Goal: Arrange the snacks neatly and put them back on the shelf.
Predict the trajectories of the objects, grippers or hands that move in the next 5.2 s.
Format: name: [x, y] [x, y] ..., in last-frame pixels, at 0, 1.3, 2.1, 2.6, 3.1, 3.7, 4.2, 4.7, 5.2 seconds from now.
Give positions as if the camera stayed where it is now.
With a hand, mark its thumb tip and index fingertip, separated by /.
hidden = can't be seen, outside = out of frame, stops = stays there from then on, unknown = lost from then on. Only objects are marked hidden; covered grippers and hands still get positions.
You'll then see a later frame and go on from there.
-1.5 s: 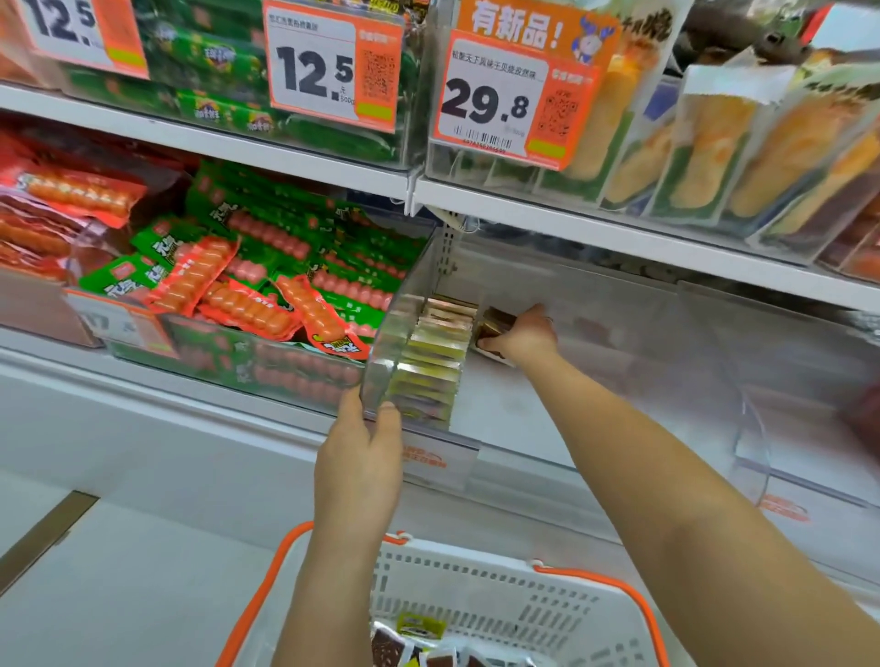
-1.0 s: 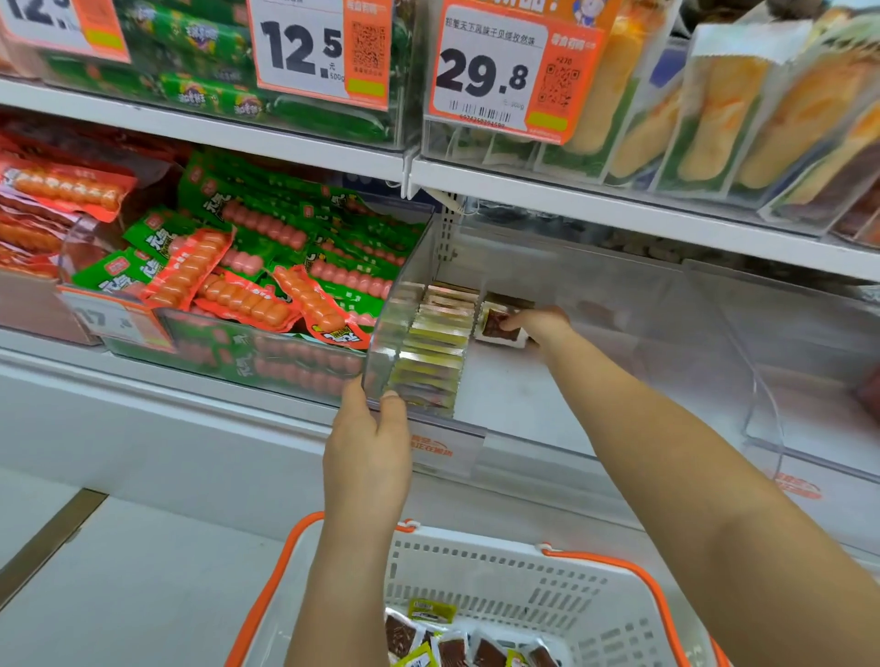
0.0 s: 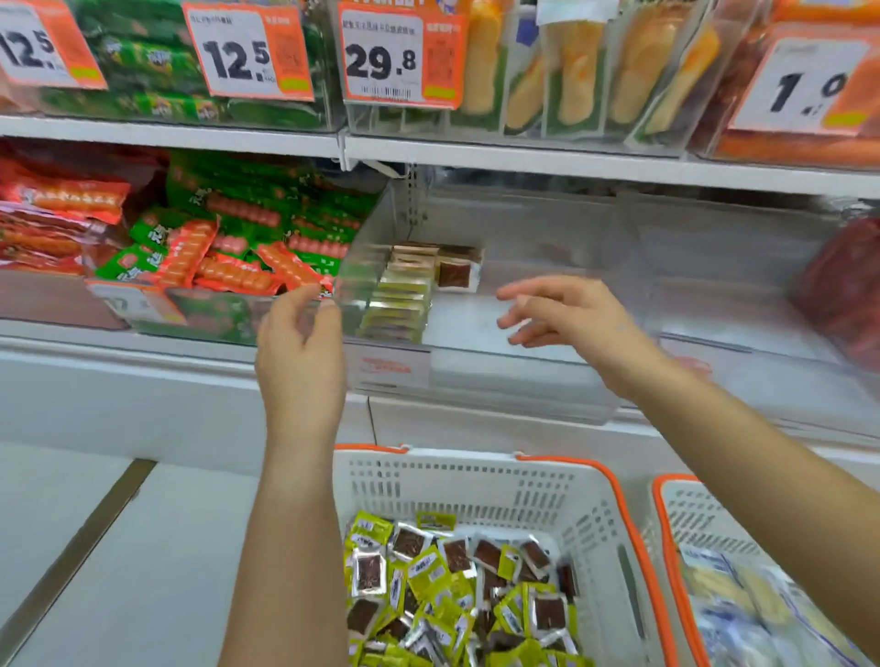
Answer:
stack of small brown snack packets: hidden [502, 638] [498, 573] [489, 578] [489, 592] [499, 592] [487, 586] [496, 588] [502, 585]
left hand: [324, 302]/[319, 281] [446, 621]/[431, 621] [455, 544]/[454, 536] [508, 593]/[510, 591] [481, 566]/[485, 588] [435, 568]/[443, 553] [465, 557]/[464, 554] [432, 576]/[406, 533] [433, 523]/[435, 519]
right hand: [516, 302]/[498, 295] [496, 631]/[497, 611] [506, 565]/[503, 560] [492, 580]/[484, 579] [485, 588]/[484, 573] [498, 573]/[516, 571] [490, 579]/[494, 566] [498, 580]/[510, 574] [505, 578]/[513, 570]

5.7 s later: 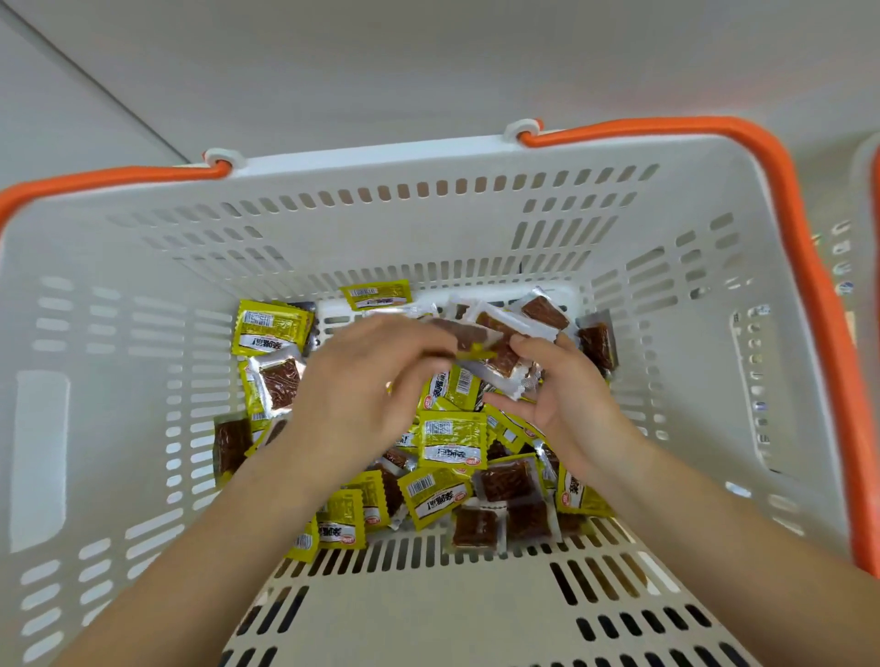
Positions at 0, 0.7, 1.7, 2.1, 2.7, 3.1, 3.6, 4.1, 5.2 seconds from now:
stack of small brown snack packets: [503, 351] [467, 372] hidden hidden hidden hidden hidden hidden hidden

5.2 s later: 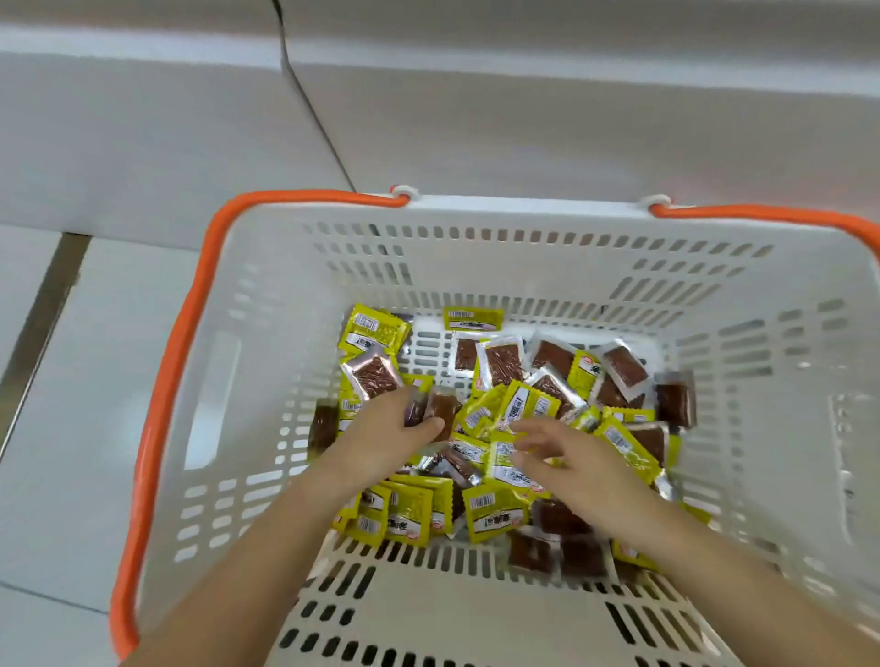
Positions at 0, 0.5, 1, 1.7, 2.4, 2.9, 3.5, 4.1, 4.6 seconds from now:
stack of small brown snack packets: [435, 411] [504, 398] [538, 435] [535, 441] [560, 424] [543, 428] [574, 419] [587, 393] hidden
left hand: [436, 413]/[433, 419] [494, 394]/[490, 359] [490, 378]/[494, 374] [402, 377]/[385, 338] [482, 427]/[543, 426] [526, 409]/[559, 388] [509, 368]/[485, 348] [529, 386]/[533, 384] unknown
right hand: [504, 455]/[500, 427] [568, 397]/[569, 389] [541, 415]/[534, 405] [540, 431]/[525, 419] [574, 391]/[543, 375] [557, 385]/[540, 366] [578, 390]/[602, 378] [628, 363]/[631, 320] unknown

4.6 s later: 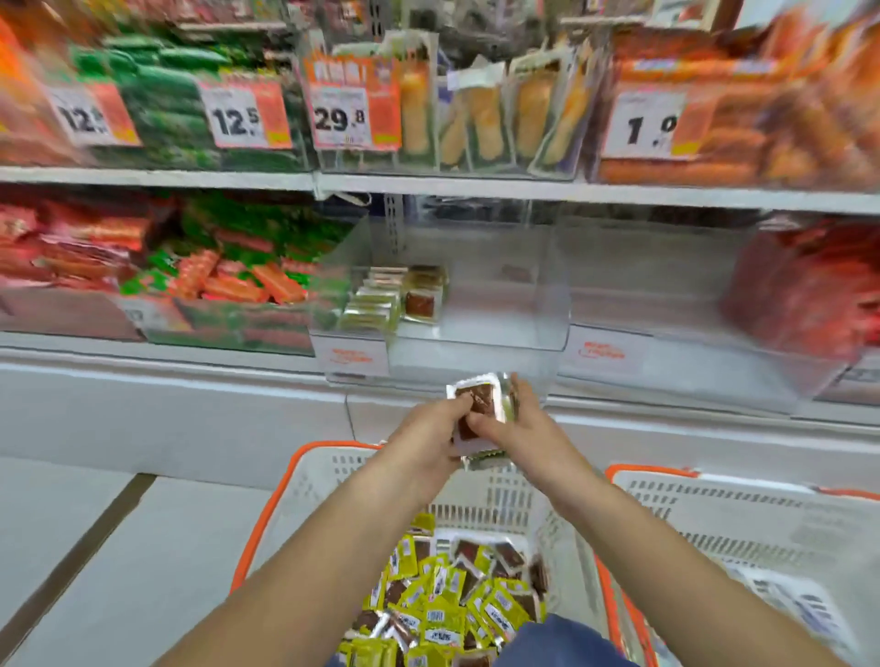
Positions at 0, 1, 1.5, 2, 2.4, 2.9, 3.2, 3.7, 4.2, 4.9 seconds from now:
stack of small brown snack packets: [480, 415] [418, 314] [414, 314] [413, 311] [415, 310] [415, 310] hidden hidden hidden hidden
stack of yellow-backed brown snack packets: hidden hidden hidden hidden hidden hidden hidden [437, 622] [454, 560] [443, 553]
left hand: [473, 406]/[490, 416] [330, 320]/[302, 314] [331, 326]/[319, 324] [331, 323]/[317, 319] [307, 294]/[299, 287] [368, 558]/[366, 557] [425, 607]/[412, 566] [417, 629]/[412, 606] [395, 540]/[398, 539] [435, 527]/[435, 524]
right hand: [469, 416]/[494, 370] [409, 324]/[433, 302] [407, 318]/[451, 287] [413, 320]/[452, 289] [420, 278]/[423, 251] [465, 545]/[460, 538] [447, 599]/[447, 541] [430, 621]/[430, 593] [449, 556]/[445, 545] [444, 546]/[435, 538]

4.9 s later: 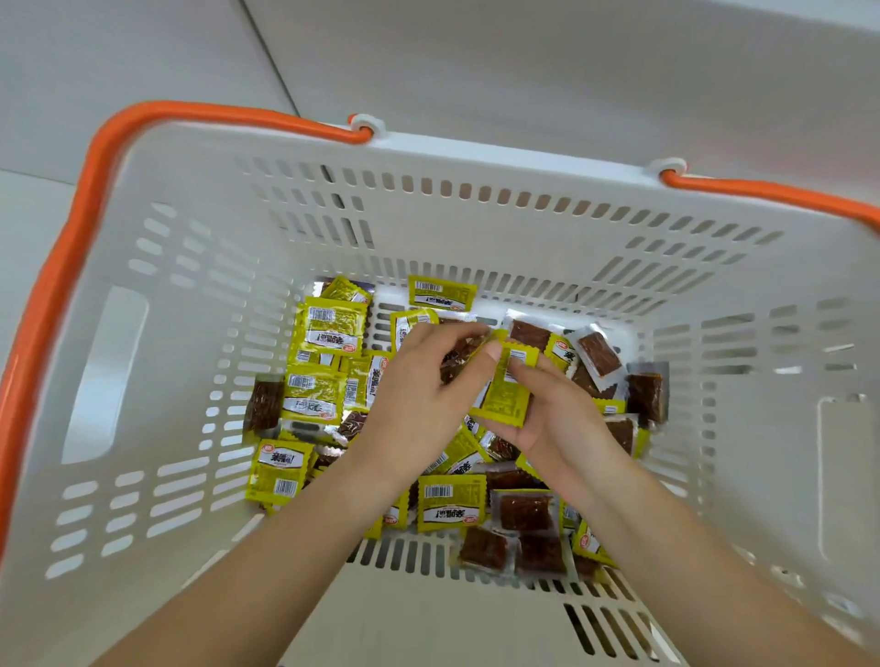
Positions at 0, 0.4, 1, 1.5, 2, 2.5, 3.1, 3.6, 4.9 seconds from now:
stack of yellow-backed brown snack packets: [502, 381] [483, 387] [476, 386] [466, 380] [439, 362] [468, 378] [453, 347] [481, 360] [512, 376]
left hand: [495, 341]/[490, 325] [461, 341]/[452, 380] [471, 351]/[424, 342] [479, 362]/[432, 351] [447, 352]/[410, 335] [475, 380]/[475, 352] [462, 359]/[455, 316] [483, 363]/[474, 345] [463, 342]/[462, 318]
right hand: [503, 362]/[486, 348] [477, 379]/[471, 360] [500, 348]/[484, 348] [497, 369]/[484, 351] [518, 348]/[510, 345] [513, 330]/[482, 343] [485, 350]/[475, 355] [482, 365]/[477, 355] [514, 366]/[505, 326]

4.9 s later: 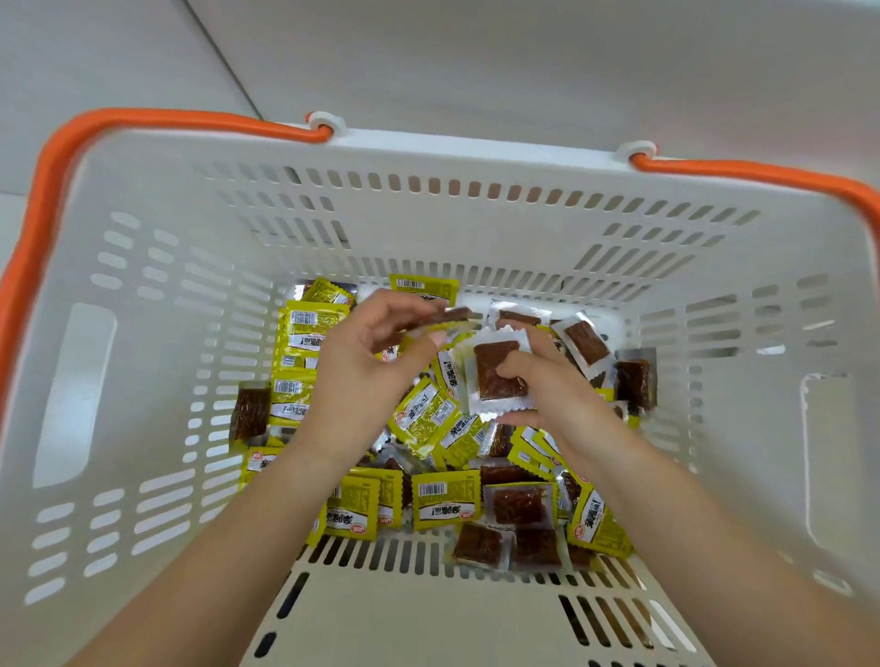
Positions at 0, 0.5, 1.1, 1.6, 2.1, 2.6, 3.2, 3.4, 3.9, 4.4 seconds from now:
stack of yellow-backed brown snack packets: [498, 370] [490, 371] [479, 352] hidden hidden hidden hidden hidden hidden hidden
left hand: [444, 339]/[440, 315] [456, 400]/[500, 357] [476, 353]/[459, 313] unknown
right hand: [499, 360]/[489, 320] [490, 337]/[473, 330] [479, 333]/[488, 299] unknown

